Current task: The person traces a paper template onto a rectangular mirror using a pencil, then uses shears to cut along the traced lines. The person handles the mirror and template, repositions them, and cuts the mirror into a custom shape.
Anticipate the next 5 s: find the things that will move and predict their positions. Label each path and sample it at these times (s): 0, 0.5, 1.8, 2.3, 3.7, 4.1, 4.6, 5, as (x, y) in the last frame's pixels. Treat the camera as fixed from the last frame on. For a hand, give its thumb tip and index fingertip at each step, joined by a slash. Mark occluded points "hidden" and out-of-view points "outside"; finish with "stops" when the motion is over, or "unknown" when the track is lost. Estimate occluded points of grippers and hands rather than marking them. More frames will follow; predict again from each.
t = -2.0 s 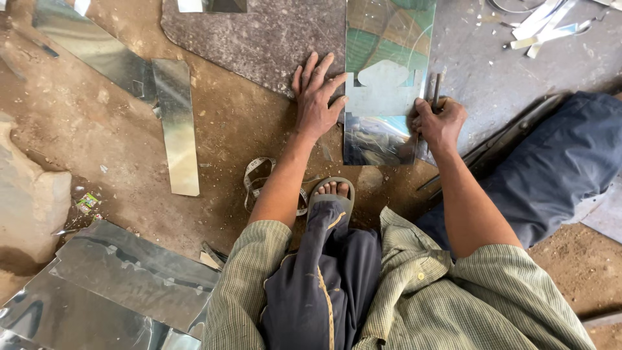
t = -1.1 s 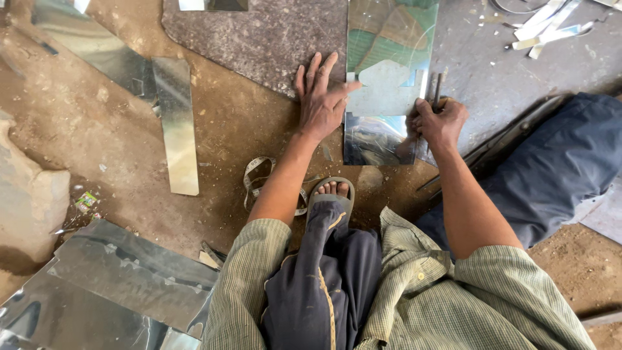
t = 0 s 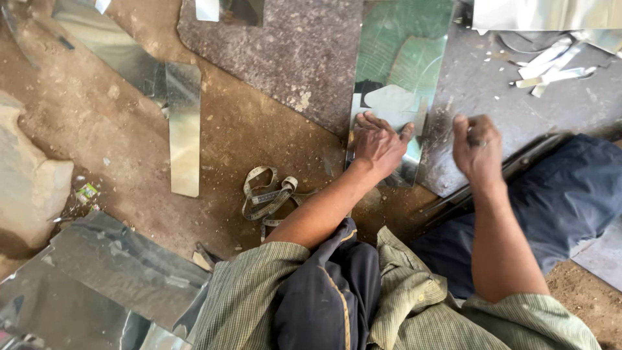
dark pencil-like metal scriber: (476, 139) (392, 92) (396, 127) (401, 138) (402, 136) (420, 132) (389, 98) (390, 94)
left hand: (406, 133)/(386, 115) (407, 147)/(377, 127) (394, 168)/(386, 147) (398, 170)/(392, 147) (418, 169)/(399, 155) (418, 159)/(397, 143) (424, 156)/(416, 142) (427, 151)/(402, 135)
right hand: (456, 111)/(459, 127) (365, 104)/(364, 100) (374, 120)/(375, 117) (378, 133)/(380, 127) (382, 136)/(382, 130) (397, 136)/(398, 130) (383, 116)/(385, 110) (381, 113)/(386, 108)

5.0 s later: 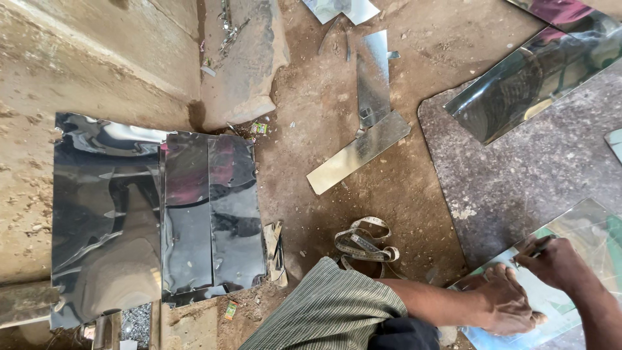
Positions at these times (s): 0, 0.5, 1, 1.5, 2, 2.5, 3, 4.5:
dark pencil-like metal scriber: (535, 249) (560, 250) (579, 269) (602, 298) outside outside outside (602, 335)
left hand: (546, 321)/(525, 288) (555, 324)/(519, 287) (541, 320)/(540, 303) (548, 332)/(531, 296) (528, 322)/(556, 319) (527, 324)/(539, 306) (513, 320)/(527, 286) (551, 332)/(532, 302)
right hand: (513, 256)/(520, 256) (530, 249)/(531, 246) (546, 260)/(549, 258) (569, 282)/(571, 280) (587, 299)/(589, 300) (592, 329)/(592, 329) (564, 326)/(562, 326) (589, 329)/(593, 333)

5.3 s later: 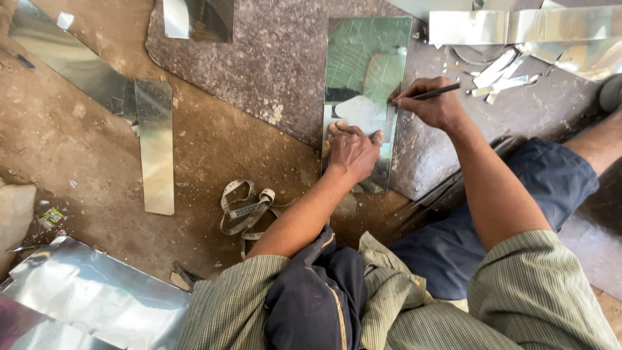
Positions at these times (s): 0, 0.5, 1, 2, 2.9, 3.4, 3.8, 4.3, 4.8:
dark pencil-like metal scriber: (426, 93) (452, 97) (431, 128) (414, 165) (404, 171) (348, 172) (345, 181) (351, 181) (360, 180)
left hand: (376, 140)/(364, 126) (381, 133)/(347, 123) (382, 133)/(349, 124) (377, 135)/(362, 123) (374, 146)/(349, 118) (373, 143)/(360, 126) (378, 145)/(348, 114) (375, 144)/(352, 118) (373, 148)/(362, 130)
right hand: (401, 102)/(402, 99) (421, 103)/(426, 104) (415, 113)/(414, 112) (400, 150)/(403, 152) (385, 154)/(384, 155) (333, 162)/(327, 166) (334, 163)/(337, 176) (336, 165)/(333, 171) (346, 169)/(343, 173)

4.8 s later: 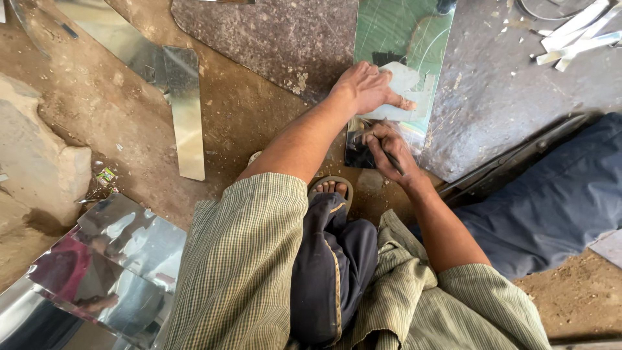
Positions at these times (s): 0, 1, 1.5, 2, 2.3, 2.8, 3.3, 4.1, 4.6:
dark pencil-like metal scriber: (387, 153) (410, 138) (403, 149) (404, 150) (419, 143) (401, 153) (419, 149) (446, 155) (429, 165)
left hand: (405, 117)/(396, 96) (404, 109)/(407, 93) (410, 113)/(400, 89) (410, 112)/(399, 86) (415, 111)/(391, 78) (409, 114)/(392, 91) (406, 112)/(403, 90) (409, 115)/(391, 85) (399, 118)/(402, 105)
right hand: (373, 140)/(369, 144) (401, 123)/(392, 125) (395, 130)/(386, 136) (392, 136)/(386, 144) (403, 126)/(397, 134) (391, 138)/(386, 145) (399, 135)/(396, 142) (435, 135)/(424, 140) (418, 141)/(411, 150)

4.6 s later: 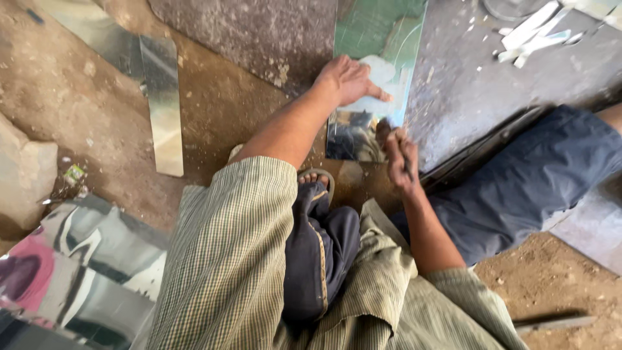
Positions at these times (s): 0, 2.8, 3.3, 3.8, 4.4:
dark pencil-like metal scriber: (402, 154) hidden hidden hidden (429, 101)
rectangular mirror-like sheet: (374, 68) (374, 68) (374, 68) (374, 68) (382, 97)
left hand: (374, 109)/(377, 98) (318, 126)/(312, 92) (328, 148)/(330, 117) (318, 93)/(318, 73) (338, 82)/(323, 60)

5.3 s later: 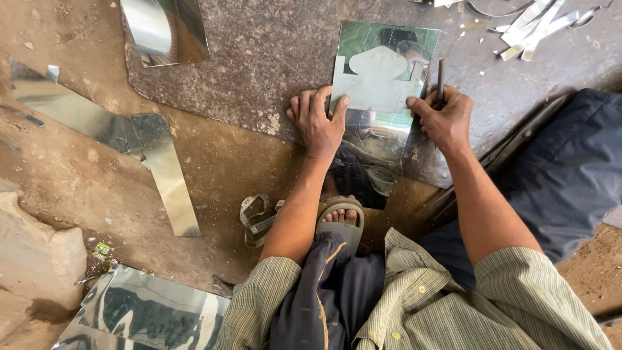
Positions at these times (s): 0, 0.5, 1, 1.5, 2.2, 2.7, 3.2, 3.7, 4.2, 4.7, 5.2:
dark pencil-like metal scriber: (440, 89) (438, 89) (438, 88) (441, 88) (440, 88) (440, 88) (440, 87) (438, 87) (430, 83) (485, 99) (446, 61)
left hand: (347, 99)/(330, 89) (347, 97)/(329, 87) (346, 96)/(330, 86) (350, 97)/(334, 86) (350, 96)/(334, 87) (350, 96)/(334, 87) (350, 94)/(335, 85) (351, 95)/(336, 86) (376, 103)/(371, 80) (398, 89)/(361, 77) (395, 104)/(379, 87)
right hand: (410, 99)/(423, 108) (410, 97)/(423, 107) (411, 98)/(424, 107) (412, 99)/(425, 107) (413, 99)/(427, 106) (412, 99)/(425, 106) (412, 97)/(424, 106) (412, 98)/(425, 107) (407, 95)/(422, 104) (453, 81)/(447, 97) (407, 67)/(407, 60)

